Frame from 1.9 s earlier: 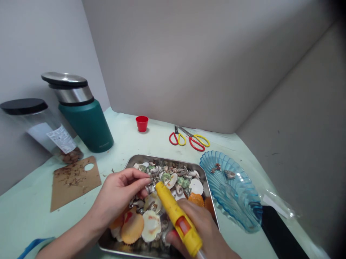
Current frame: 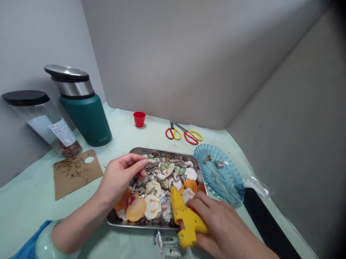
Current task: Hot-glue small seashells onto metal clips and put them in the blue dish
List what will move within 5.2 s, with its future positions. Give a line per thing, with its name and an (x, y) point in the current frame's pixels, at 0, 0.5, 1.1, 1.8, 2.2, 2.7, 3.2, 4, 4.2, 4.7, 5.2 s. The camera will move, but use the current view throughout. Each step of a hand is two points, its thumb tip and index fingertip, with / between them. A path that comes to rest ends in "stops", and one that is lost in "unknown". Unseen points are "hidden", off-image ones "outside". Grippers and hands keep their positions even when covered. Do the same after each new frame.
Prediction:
small white seashell: hidden hidden hidden (161, 168) (162, 170) (162, 170) (163, 170) (165, 175) (164, 175) (163, 178) (163, 180)
small metal clip: (151, 160) (151, 162) (151, 162) (151, 162) (155, 167) (157, 169) (158, 169) (164, 171) (164, 171) (162, 175) (162, 177)
left hand: (149, 160)/(147, 161) (149, 162)/(147, 162) (148, 161)/(147, 162) (148, 160)/(147, 160) (153, 166)/(153, 166) (156, 168)/(157, 169) (157, 169)/(159, 170) (153, 178)/(160, 179) (152, 178)/(161, 178) (155, 182)/(161, 178) (156, 181)/(162, 183)
right hand: (198, 232)/(189, 215) (187, 211)/(184, 194) (161, 177)/(157, 174) (163, 168)/(167, 165) (165, 171)/(169, 168) (166, 170)/(169, 169) (166, 169)/(167, 163) (165, 178)/(166, 167) (166, 178)/(166, 170) (168, 178)/(165, 177) (169, 180)/(164, 179)

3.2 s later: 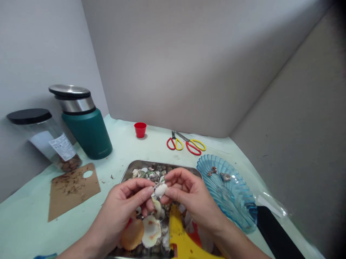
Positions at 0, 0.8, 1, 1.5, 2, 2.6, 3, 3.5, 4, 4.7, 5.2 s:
small white seashell: (161, 190) (162, 196) (162, 196) (161, 199) (161, 202) (161, 202) (160, 200) (160, 200) (161, 199) (160, 198) (161, 201)
small metal clip: (156, 188) (162, 192) (161, 191) (160, 196) (160, 199) (160, 198) (159, 195) (160, 196) (161, 195) (161, 195) hidden
left hand: (155, 188)/(157, 188) (150, 199)/(158, 201) (149, 200)/(158, 200) (152, 204)/(158, 200) (153, 203)/(160, 205) (152, 203)/(159, 206) (153, 203)/(159, 195) (152, 205)/(159, 197) (153, 205)/(159, 198) (155, 203)/(158, 202) (152, 204)/(160, 202)
right hand: (163, 189)/(166, 181) (163, 200)/(164, 186) (164, 200)/(163, 191) (166, 200)/(162, 199) (168, 202)/(161, 202) (168, 202)/(162, 201) (168, 200)/(164, 201) (169, 201)/(162, 201) (171, 202)/(165, 208) (167, 200)/(164, 198) (169, 202)/(164, 201)

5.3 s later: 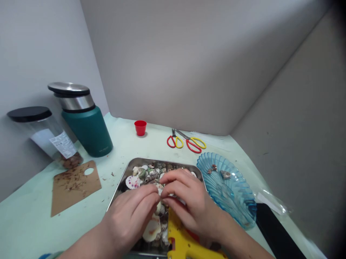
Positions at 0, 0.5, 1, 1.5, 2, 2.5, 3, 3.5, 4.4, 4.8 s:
small white seashell: (160, 197) (162, 193) (161, 191) (165, 199) (167, 204) (167, 203) (166, 202) (160, 196) (162, 199) (162, 201)
left hand: (151, 205)/(161, 198) (153, 200)/(159, 199) (147, 207)/(158, 199) (151, 220)/(163, 208) (154, 225)/(168, 215) (161, 228)/(174, 225) (153, 209)/(161, 209) (159, 198)/(156, 195) (156, 204)/(160, 205) (154, 209)/(160, 210)
right hand: (168, 198)/(164, 199) (172, 197)/(169, 199) (179, 184)/(176, 190) (172, 187)/(181, 199) (174, 198)/(167, 203) (176, 212)/(173, 220) (180, 188)/(181, 196) (177, 188)/(169, 185) (169, 202)/(167, 205) (167, 213)/(167, 212)

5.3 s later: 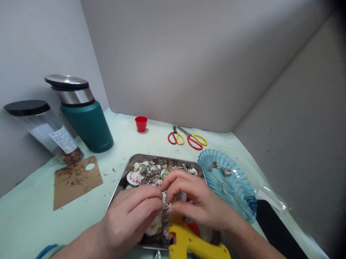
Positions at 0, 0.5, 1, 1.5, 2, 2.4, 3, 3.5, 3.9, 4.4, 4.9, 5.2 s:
small white seashell: (164, 197) (164, 195) (164, 195) (166, 195) (165, 195) (164, 195) (163, 197) (161, 197) (162, 196) (163, 188) stops
small metal clip: (167, 206) (165, 200) (165, 201) (166, 201) (166, 200) (164, 201) (163, 193) (163, 193) (163, 193) (163, 193) (161, 190) (161, 188)
left hand: (156, 205)/(162, 208) (156, 201)/(162, 202) (157, 201)/(162, 205) (156, 200)/(166, 198) (157, 199)/(165, 201) (155, 199)/(159, 207) (156, 198)/(161, 198) (160, 198)/(160, 201) (160, 197)/(159, 200) (158, 191)/(159, 195) (156, 192)/(160, 191) (159, 193)/(162, 190)
right hand: (168, 210)/(170, 208) (168, 199)/(169, 203) (171, 199)/(168, 204) (173, 198)/(169, 205) (174, 197)/(168, 205) (174, 198)/(168, 205) (171, 199)/(164, 200) (168, 199)/(165, 200) (167, 197)/(165, 198) (170, 194)/(168, 195) (169, 194)/(165, 193) (168, 194)/(164, 189)

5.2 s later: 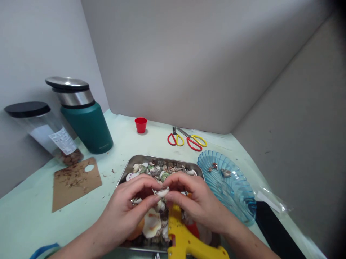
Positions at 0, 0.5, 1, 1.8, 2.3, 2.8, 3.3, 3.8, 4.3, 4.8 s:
small white seashell: (162, 193) (164, 196) (162, 202) (162, 199) (163, 198) (161, 201) (162, 197) (163, 195) (164, 193) (162, 197)
left hand: (158, 195)/(161, 192) (159, 195)/(160, 196) (158, 195)/(155, 206) (158, 192)/(158, 202) (157, 193)/(161, 198) (153, 197)/(157, 205) (153, 195)/(157, 200) (141, 182)/(144, 188) (148, 184)/(148, 192) (157, 198)/(161, 201)
right hand: (167, 196)/(163, 191) (168, 198)/(164, 195) (167, 204)/(160, 202) (166, 201)/(164, 200) (166, 201)/(165, 199) (164, 202)/(162, 204) (165, 201)/(162, 199) (167, 197)/(166, 195) (169, 195)/(167, 192) (167, 199)/(165, 199)

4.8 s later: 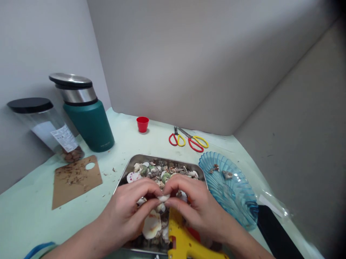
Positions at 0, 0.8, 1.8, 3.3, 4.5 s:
right hand: (169, 200)/(166, 200) (168, 202)/(167, 202) (170, 200)/(166, 196) (170, 200)/(164, 195) (166, 201)/(161, 191)

